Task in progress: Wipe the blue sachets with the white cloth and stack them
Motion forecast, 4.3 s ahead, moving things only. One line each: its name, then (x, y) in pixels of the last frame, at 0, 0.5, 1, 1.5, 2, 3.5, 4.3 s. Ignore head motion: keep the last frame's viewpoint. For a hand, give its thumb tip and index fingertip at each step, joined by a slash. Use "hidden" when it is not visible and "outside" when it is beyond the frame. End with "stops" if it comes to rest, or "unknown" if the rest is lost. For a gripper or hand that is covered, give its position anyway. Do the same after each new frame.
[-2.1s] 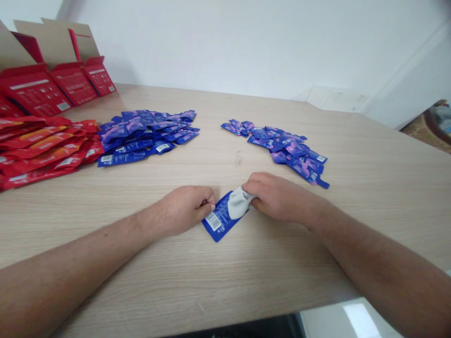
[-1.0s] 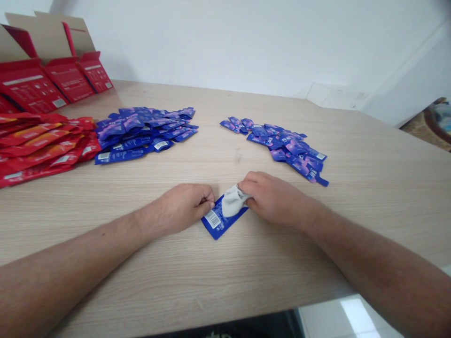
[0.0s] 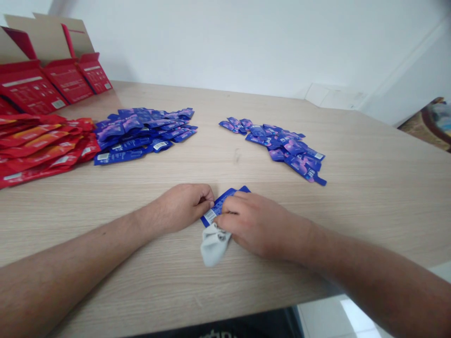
white cloth: (214, 245) (221, 217) (223, 218) (214, 254) (225, 214) (218, 211) (216, 227)
blue sachet: (221, 207) (220, 206) (219, 208) (220, 206) (145, 123) hidden hidden
blue sachet: hidden hidden hidden hidden hidden (260, 118) (239, 140)
left hand: (210, 202)/(208, 208) (210, 202)/(208, 207) (208, 203)/(208, 208) (209, 202)/(208, 207) (129, 118)/(124, 123) unknown
right hand: (227, 226)/(224, 228) (233, 216)/(231, 217) (241, 208)/(237, 209) (231, 229)/(227, 231) (239, 210)/(233, 210) (234, 209)/(229, 206) (232, 218)/(223, 213)

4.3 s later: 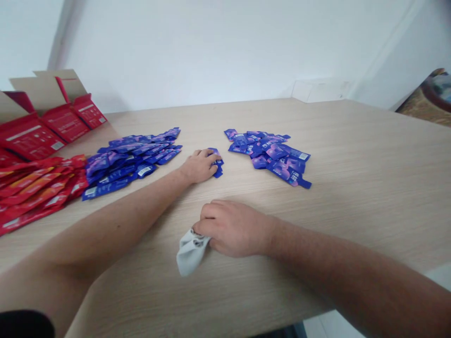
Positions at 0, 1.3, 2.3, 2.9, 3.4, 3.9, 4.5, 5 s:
white cloth: (191, 252) (201, 212) (208, 215) (196, 227) (192, 253) (195, 255) (199, 233) (197, 258)
blue sachet: (216, 162) (192, 222) (197, 231) (202, 236) (202, 224) (202, 229) (204, 240) (201, 229)
blue sachet: (216, 156) (264, 197) stops
left hand: (216, 166)/(221, 158) (185, 204)/(192, 185) (185, 227)/(187, 229) (191, 223)/(191, 229) (191, 225)/(193, 231) (190, 230)/(194, 235) stops
right hand: (208, 240)/(200, 235) (215, 214)/(212, 214) (218, 216)/(216, 214) (208, 225)/(205, 223) (206, 235)/(203, 234) (208, 241)/(205, 240) (213, 228)/(209, 227) (211, 240)/(208, 241)

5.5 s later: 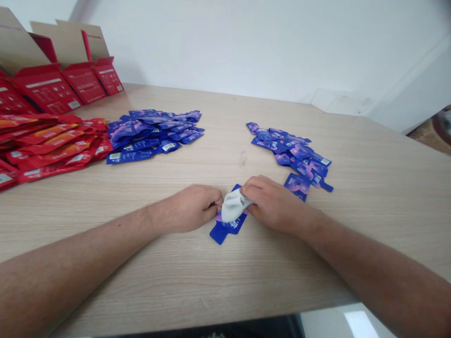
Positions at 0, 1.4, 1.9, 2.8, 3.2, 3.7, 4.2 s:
white cloth: (233, 206) (226, 233) (231, 215) (236, 200) (232, 204) (266, 159) (244, 182)
blue sachet: (230, 218) (228, 209) (229, 212) (231, 216) (230, 215) (224, 186) (228, 206)
left hand: (218, 208)/(219, 215) (217, 209)/(219, 215) (218, 208)/(220, 214) (218, 208)/(219, 214) (218, 208)/(219, 213) (212, 194)/(206, 198) (219, 213)/(212, 197)
right hand: (246, 207)/(241, 206) (242, 218)/(238, 217) (243, 212)/(240, 211) (249, 203)/(245, 202) (245, 206)/(242, 204) (266, 166)/(265, 153) (252, 187)/(251, 184)

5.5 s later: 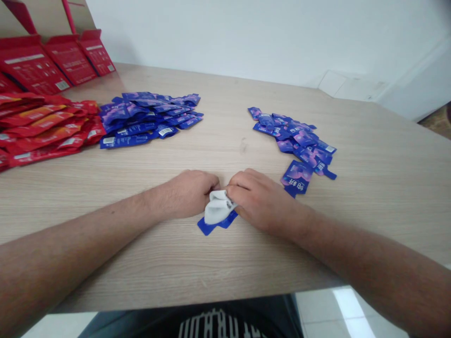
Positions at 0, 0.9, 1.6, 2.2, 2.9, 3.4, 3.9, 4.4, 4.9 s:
white cloth: (218, 207) (217, 235) (223, 218) (232, 200) (230, 219) (233, 198) (226, 222) (230, 215) (231, 197)
blue sachet: (220, 212) (223, 200) (225, 200) (226, 207) (222, 206) (225, 208) (220, 205) (222, 206) (225, 208)
right hand: (234, 198)/(232, 198) (232, 214)/(227, 214) (236, 204)/(233, 203) (240, 192)/(231, 192) (238, 205)/(229, 207) (240, 193)/(232, 191) (235, 206)/(226, 205) (239, 203)/(230, 204) (240, 192)/(235, 193)

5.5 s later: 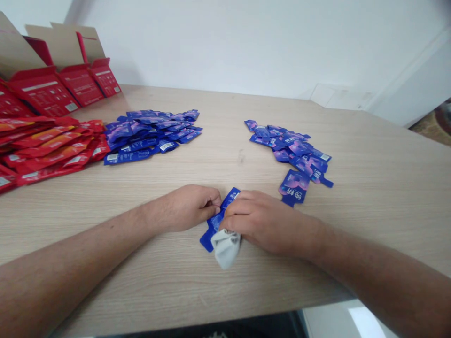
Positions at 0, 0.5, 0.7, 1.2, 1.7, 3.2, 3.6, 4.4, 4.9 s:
white cloth: (226, 248) (231, 220) (224, 236) (226, 243) (231, 213) (230, 222) (231, 216) (233, 213) (230, 219)
right hand: (235, 227)/(228, 230) (239, 212)/(232, 213) (234, 220)/(227, 221) (235, 226)/(229, 228) (239, 208)/(234, 209) (239, 214)/(233, 215) (240, 211)/(236, 213) stops

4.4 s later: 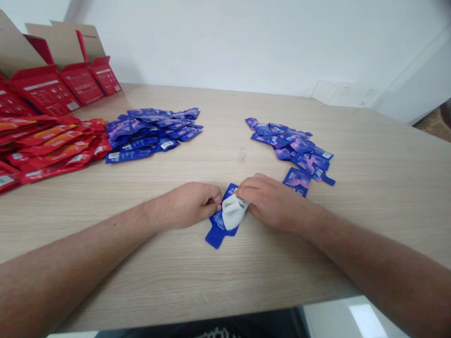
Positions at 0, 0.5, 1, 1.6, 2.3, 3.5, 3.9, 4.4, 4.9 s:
white cloth: (234, 211) (231, 217) (230, 245) (234, 206) (233, 211) (234, 208) (232, 212) (232, 214) (225, 220)
blue sachet: (225, 217) (224, 216) (223, 216) (227, 218) (226, 218) (160, 127) (145, 126) (129, 126) (135, 124)
left hand: (218, 207)/(218, 211) (218, 207)/(218, 211) (217, 208)/(218, 212) (216, 207)/(218, 211) (216, 207)/(219, 211) (150, 129)/(144, 135) unknown
right hand: (243, 207)/(238, 208) (241, 209)/(236, 210) (239, 223)/(234, 227) (244, 203)/(238, 204) (242, 207)/(238, 209) (249, 204)/(242, 205) (247, 206)/(238, 206) (245, 207)/(237, 208) (241, 213)/(231, 210)

